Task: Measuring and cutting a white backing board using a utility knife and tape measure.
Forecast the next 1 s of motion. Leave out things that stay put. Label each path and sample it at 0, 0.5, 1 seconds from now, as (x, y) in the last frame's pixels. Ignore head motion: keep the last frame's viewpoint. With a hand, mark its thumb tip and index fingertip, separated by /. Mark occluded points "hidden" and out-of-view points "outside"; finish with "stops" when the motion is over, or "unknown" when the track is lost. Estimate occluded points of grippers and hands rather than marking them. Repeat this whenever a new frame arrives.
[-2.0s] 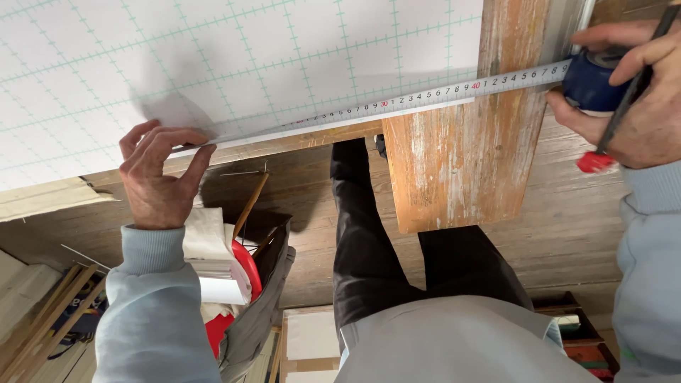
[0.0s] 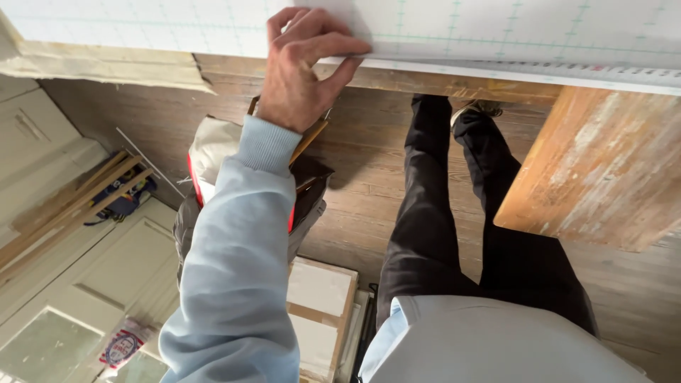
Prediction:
blue tape measure with white blade: (660, 74) (586, 73) (570, 72)
left hand: (360, 55)/(362, 48) (357, 56)/(355, 53) (344, 59)/(338, 59)

